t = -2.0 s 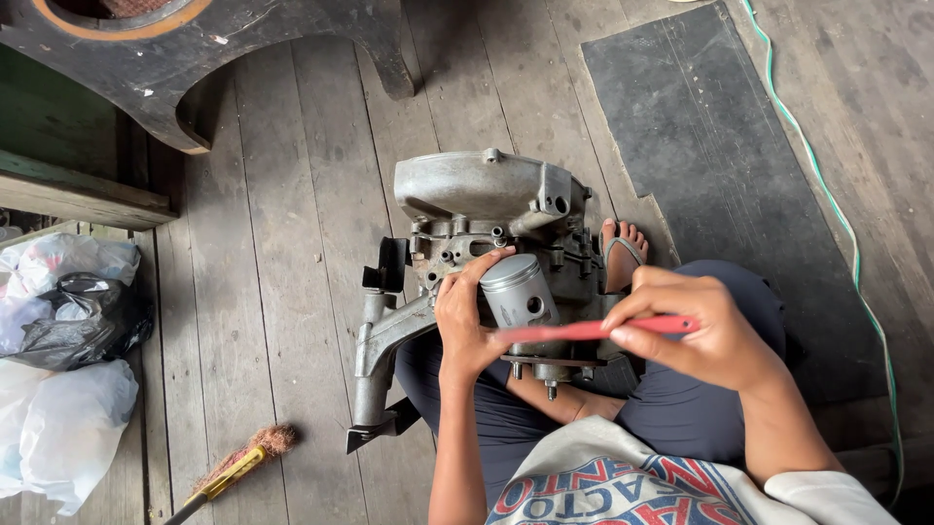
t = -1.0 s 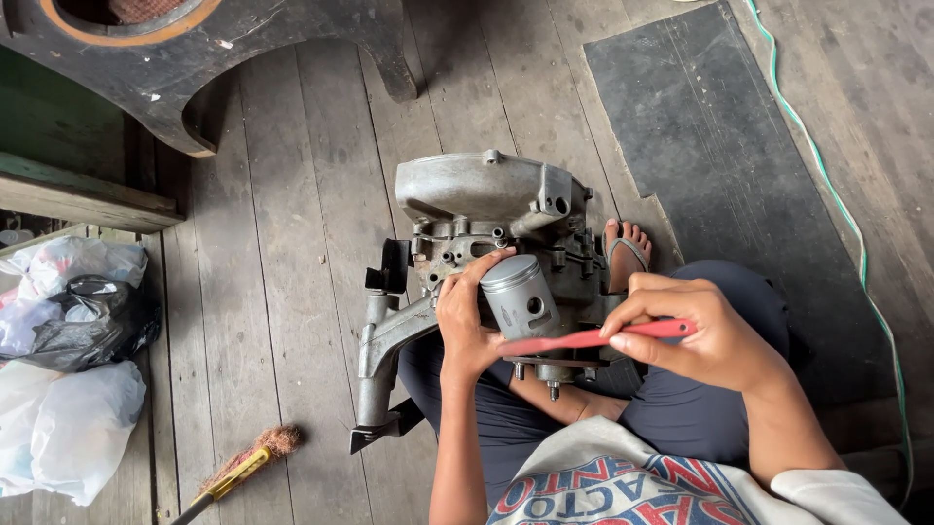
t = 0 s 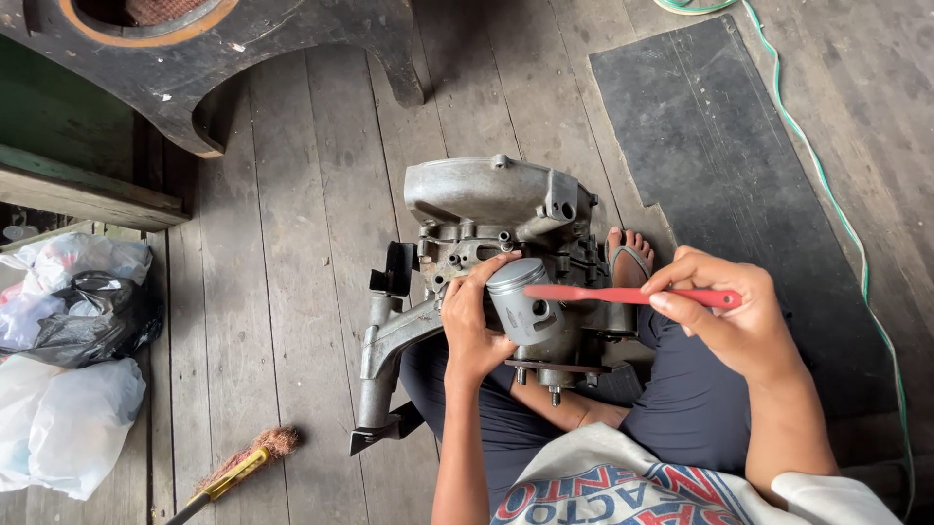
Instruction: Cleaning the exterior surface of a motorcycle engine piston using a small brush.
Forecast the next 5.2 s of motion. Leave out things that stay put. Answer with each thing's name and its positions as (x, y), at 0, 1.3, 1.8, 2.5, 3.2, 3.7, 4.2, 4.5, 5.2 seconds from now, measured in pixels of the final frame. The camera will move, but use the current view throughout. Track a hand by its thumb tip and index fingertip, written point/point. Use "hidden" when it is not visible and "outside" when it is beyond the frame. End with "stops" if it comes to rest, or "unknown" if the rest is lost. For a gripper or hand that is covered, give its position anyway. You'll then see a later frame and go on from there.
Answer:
red toothbrush: (630, 295) (607, 329) (626, 294) (608, 320) (603, 322) (613, 308) (596, 328) (604, 322) (610, 310)
left hand: (532, 310)/(504, 255) (545, 316)/(504, 256) (531, 309)/(503, 255) (535, 315)/(505, 257) (546, 317)/(504, 258) (540, 315)/(503, 256) (549, 326)/(503, 257) (537, 312)/(502, 256) (533, 312)/(503, 255)
right hand: (657, 312)/(646, 303) (635, 334)/(626, 325) (649, 312)/(638, 303) (633, 330)/(626, 322) (630, 332)/(623, 323) (641, 320)/(631, 311) (627, 335)/(616, 326) (629, 331)/(622, 325) (635, 323)/(627, 315)

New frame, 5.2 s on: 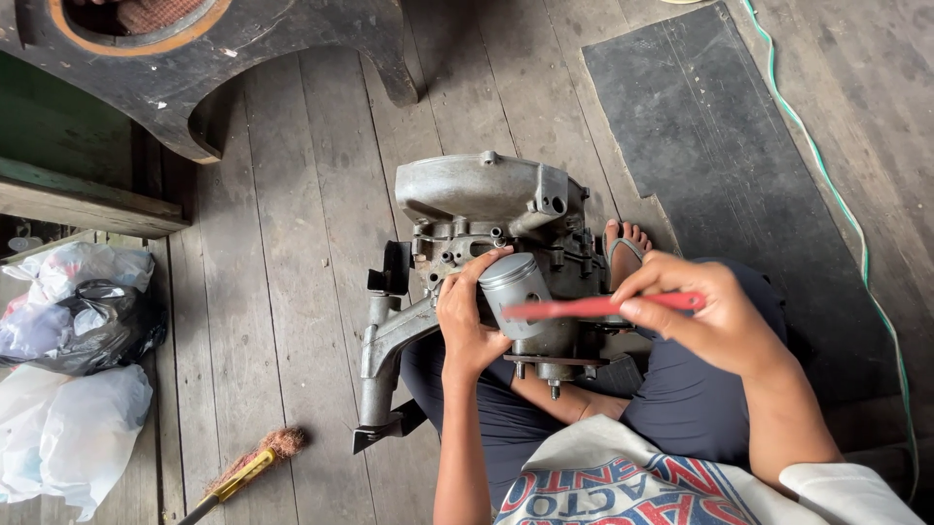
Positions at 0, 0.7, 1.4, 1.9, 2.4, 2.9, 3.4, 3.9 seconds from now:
red toothbrush: (604, 305) (591, 320) (596, 313) (602, 302) (589, 322) (609, 288) (593, 315) (603, 298)

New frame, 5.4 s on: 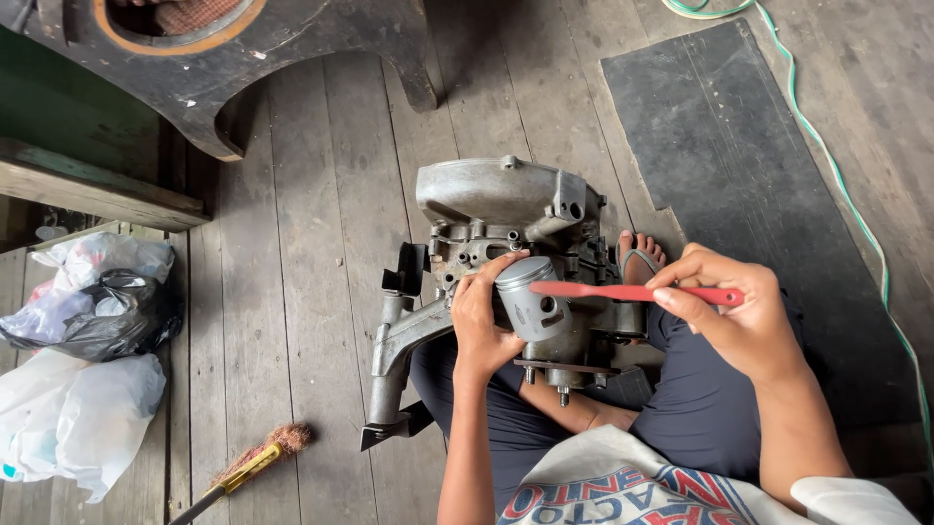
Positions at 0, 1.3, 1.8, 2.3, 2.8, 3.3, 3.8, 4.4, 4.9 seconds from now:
red toothbrush: (635, 293) (621, 304) (627, 308) (616, 317) (623, 307) (614, 321) (627, 308) (630, 298) (611, 331)
right hand: (661, 306)/(651, 300) (650, 313)/(642, 305) (648, 313)/(640, 311) (644, 319)/(636, 314) (648, 318)/(642, 311) (644, 326)/(638, 317) (652, 321)/(644, 312) (654, 314)/(646, 305) (639, 331)/(633, 324)

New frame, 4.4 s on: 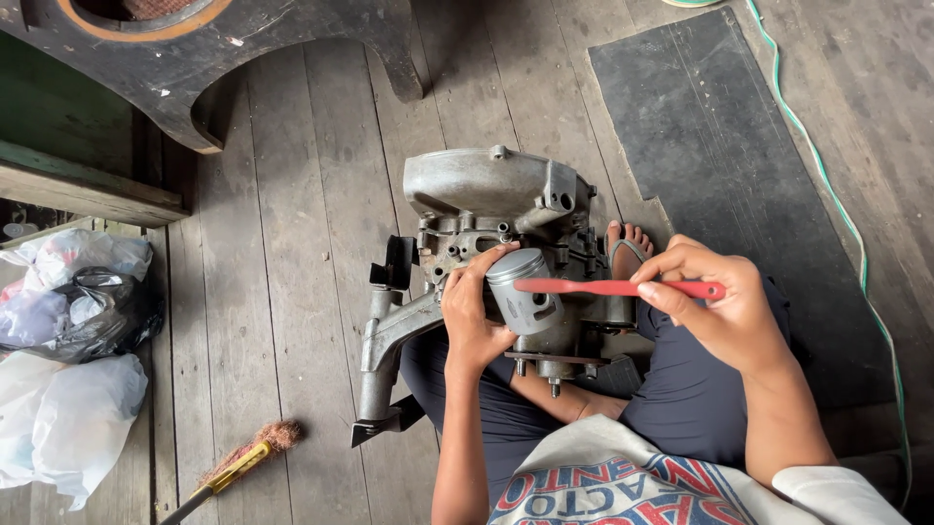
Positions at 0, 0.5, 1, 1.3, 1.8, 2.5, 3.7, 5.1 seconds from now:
red toothbrush: (619, 287) (600, 321) (620, 288) (618, 292) (605, 315) (603, 321) (620, 290) (618, 304)
left hand: (533, 301)/(505, 247) (544, 306)/(505, 247) (533, 301)/(505, 247) (533, 302)/(504, 247) (541, 304)/(504, 246) (553, 310)/(506, 246) (535, 301)/(508, 246) (539, 303)/(510, 248)
right hand: (643, 304)/(635, 294) (628, 321)/(623, 313) (644, 304)/(636, 296) (641, 305)/(634, 298) (634, 315)/(629, 307) (632, 321)/(626, 313) (647, 304)/(639, 296) (645, 315)/(638, 305)

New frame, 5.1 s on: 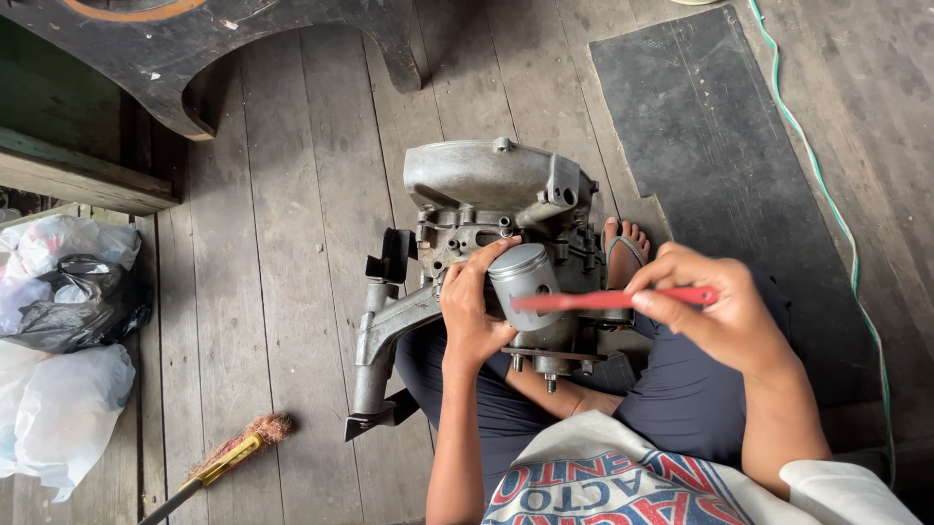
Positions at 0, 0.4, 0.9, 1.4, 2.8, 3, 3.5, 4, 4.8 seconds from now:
red toothbrush: (614, 299) (610, 307) (615, 291) (608, 306) (600, 316) (623, 281) (599, 315) (613, 283) (594, 313)
left hand: (534, 298)/(507, 242) (547, 303)/(505, 241) (533, 296)/(505, 241) (545, 301)/(506, 241) (552, 309)/(506, 241) (532, 297)/(506, 242) (548, 307)/(504, 242) (531, 297)/(504, 241) (531, 300)/(505, 243)

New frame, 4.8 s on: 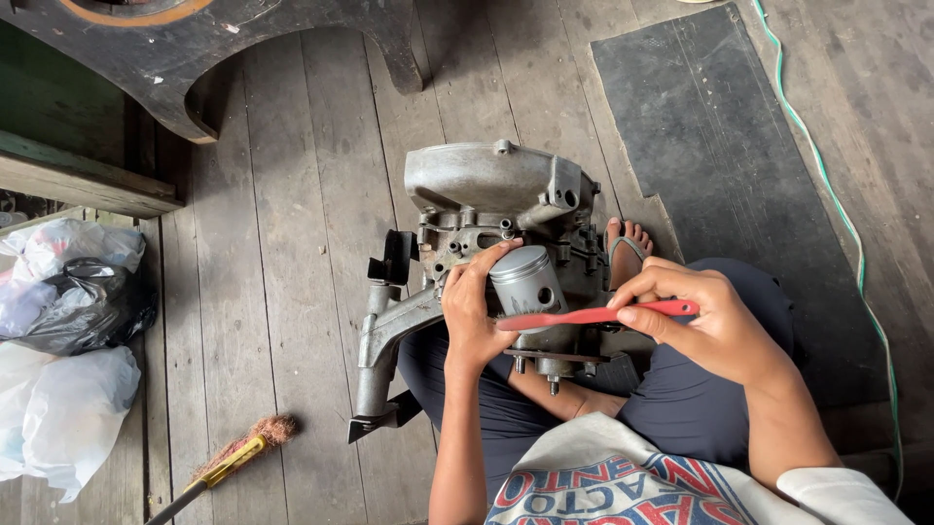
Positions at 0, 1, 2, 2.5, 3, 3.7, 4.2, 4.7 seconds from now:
red toothbrush: (597, 315) (592, 313) (590, 320) (608, 292) (595, 317) (597, 314) (614, 284) (595, 310)
right hand: (627, 319)/(622, 308) (631, 307)/(619, 306) (625, 331)/(620, 312) (634, 314)/(631, 301) (629, 322)/(628, 312) (627, 322)/(628, 310) (642, 299)/(640, 291) (630, 317)/(626, 306)

